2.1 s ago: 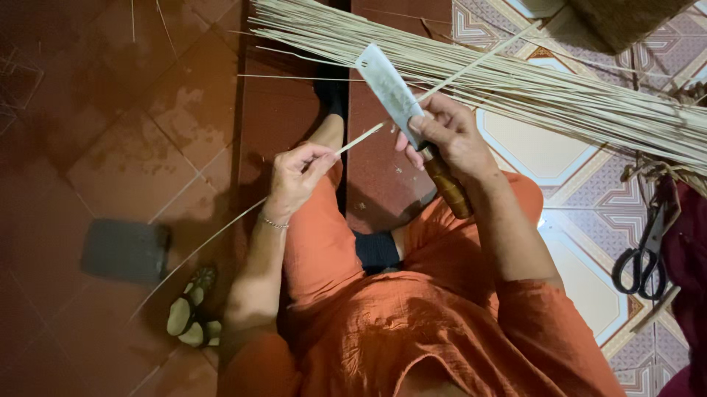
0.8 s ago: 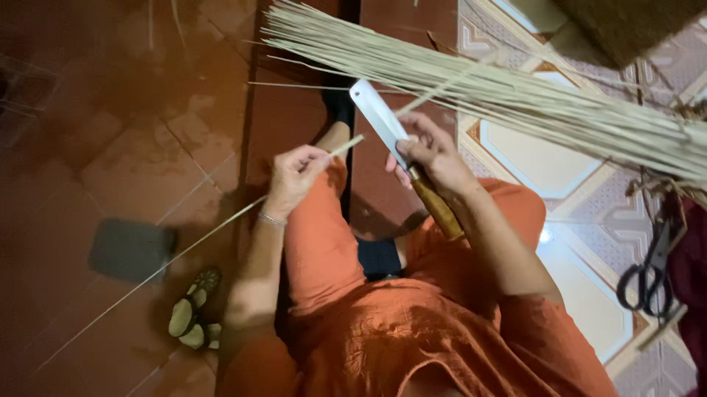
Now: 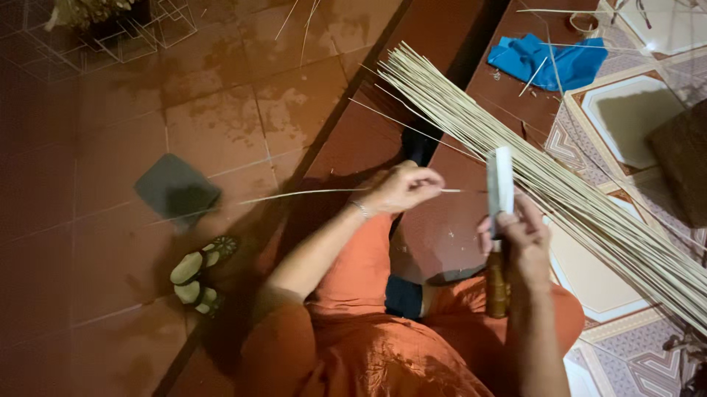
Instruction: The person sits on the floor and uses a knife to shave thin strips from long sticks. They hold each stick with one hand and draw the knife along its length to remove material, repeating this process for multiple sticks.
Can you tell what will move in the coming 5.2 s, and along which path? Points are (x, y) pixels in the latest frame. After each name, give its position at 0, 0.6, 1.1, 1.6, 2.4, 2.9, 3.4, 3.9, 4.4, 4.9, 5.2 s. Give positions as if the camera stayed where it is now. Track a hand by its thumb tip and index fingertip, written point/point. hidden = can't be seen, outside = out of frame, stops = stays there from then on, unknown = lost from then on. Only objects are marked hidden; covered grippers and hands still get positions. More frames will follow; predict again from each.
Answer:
cleaver with wooden handle: (499, 221) (510, 257) (486, 253) (489, 242) (501, 225) (502, 231) (501, 233) (501, 235) (494, 235) (519, 232) (521, 236)
long thin bamboo stick: (320, 191) (311, 192) (301, 187) (299, 192) (336, 181) (339, 185) (339, 184) (340, 184) (336, 184) (350, 201) (360, 216)
left hand: (435, 194)/(435, 190) (458, 193)/(459, 191) (467, 207)/(466, 205) (470, 207)/(469, 206) (476, 195)/(473, 193) (476, 201)/(474, 200) (476, 208)/(473, 207) (475, 212)/(472, 212) (475, 217)/(470, 217) (461, 211)/(459, 214) (467, 218)/(464, 223)
right hand: (502, 216)/(501, 189) (531, 226)/(524, 220) (503, 237)/(485, 224) (508, 227)/(491, 210) (526, 214)/(487, 188) (529, 222)/(488, 208) (524, 227)/(488, 211) (523, 228)/(486, 211) (516, 226)/(491, 220) (553, 221)/(495, 202) (551, 226)/(489, 217)

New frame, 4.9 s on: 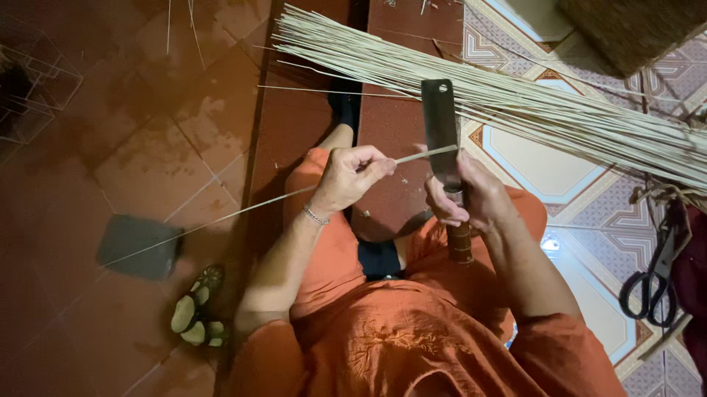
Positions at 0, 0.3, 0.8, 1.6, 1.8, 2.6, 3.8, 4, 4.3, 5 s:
cleaver with wooden handle: (445, 169) (449, 172) (437, 181) (432, 177) (432, 159) (484, 132) (428, 167) (435, 153) (444, 140) (498, 130)
long thin bamboo stick: (276, 198) (293, 210) (305, 207) (304, 203) (300, 200) (353, 155) (465, 104) (462, 110) (420, 127) (376, 141)
left hand: (390, 165)/(391, 169) (399, 170)/(400, 176) (410, 171)/(410, 176) (442, 148)/(441, 141) (429, 141)/(419, 135) (190, 107)/(211, 100) (469, 128)/(470, 102) (450, 111)/(439, 125) (418, 105)/(414, 119) (192, 61)/(240, 84)
right hand: (470, 147)/(415, 146) (470, 152)/(415, 163) (451, 164)/(427, 173) (440, 150)/(423, 167) (444, 137)/(424, 148) (506, 110)/(470, 120) (427, 138)/(421, 158) (441, 126)/(427, 142) (458, 115)/(436, 128) (515, 109)/(496, 119)

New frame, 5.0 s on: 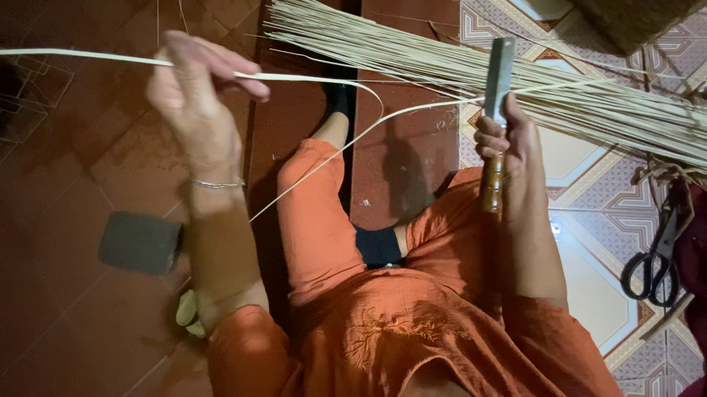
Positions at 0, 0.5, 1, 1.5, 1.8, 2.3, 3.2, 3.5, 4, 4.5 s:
cleaver with wooden handle: (495, 115) (447, 127) (407, 148) (415, 145) (432, 140) (438, 135) (442, 141) (427, 153) (432, 159) (422, 163)
long thin bamboo stick: (370, 129) (395, 125) (404, 121) (421, 115) (375, 143) (369, 147) (396, 142) (389, 142) (395, 148) (405, 151)
left hand: (173, 49)/(226, 73) (289, 13)/(335, 36) (431, 82)/(417, 35) (405, 92)/(406, 99) (326, 76)/(342, 90) (303, 80)/(330, 89) (372, 154)/(375, 155) (374, 150)/(373, 151) (379, 156)/(381, 157) (384, 160)/(386, 162)
right hand: (512, 92)/(492, 104) (464, 102)/(432, 102) (413, 118)/(397, 145) (421, 118)/(405, 137) (441, 113)/(415, 131) (451, 108)/(417, 122) (459, 116)/(421, 126) (443, 126)/(400, 131) (450, 132)/(397, 148) (442, 140)/(400, 152)

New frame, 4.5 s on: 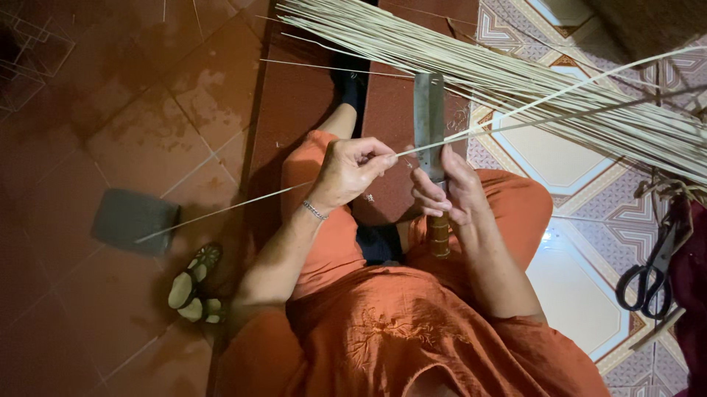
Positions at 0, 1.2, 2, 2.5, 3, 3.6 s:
cleaver with wooden handle: (432, 163) (451, 165) (440, 160) (434, 170) (397, 185) (395, 183)
long thin bamboo stick: (414, 150) (432, 145) (428, 137) (431, 145) (419, 152) (404, 149)
left hand: (393, 158)/(394, 160) (383, 160)/(383, 164) (369, 161)/(369, 166) (362, 167)/(362, 168) (378, 168)/(374, 172) (358, 170)/(350, 178)
right hand: (454, 142)/(409, 151) (472, 138)/(421, 145) (455, 139)/(412, 145) (446, 147)/(412, 143) (407, 164)/(382, 166) (403, 158)/(382, 170)

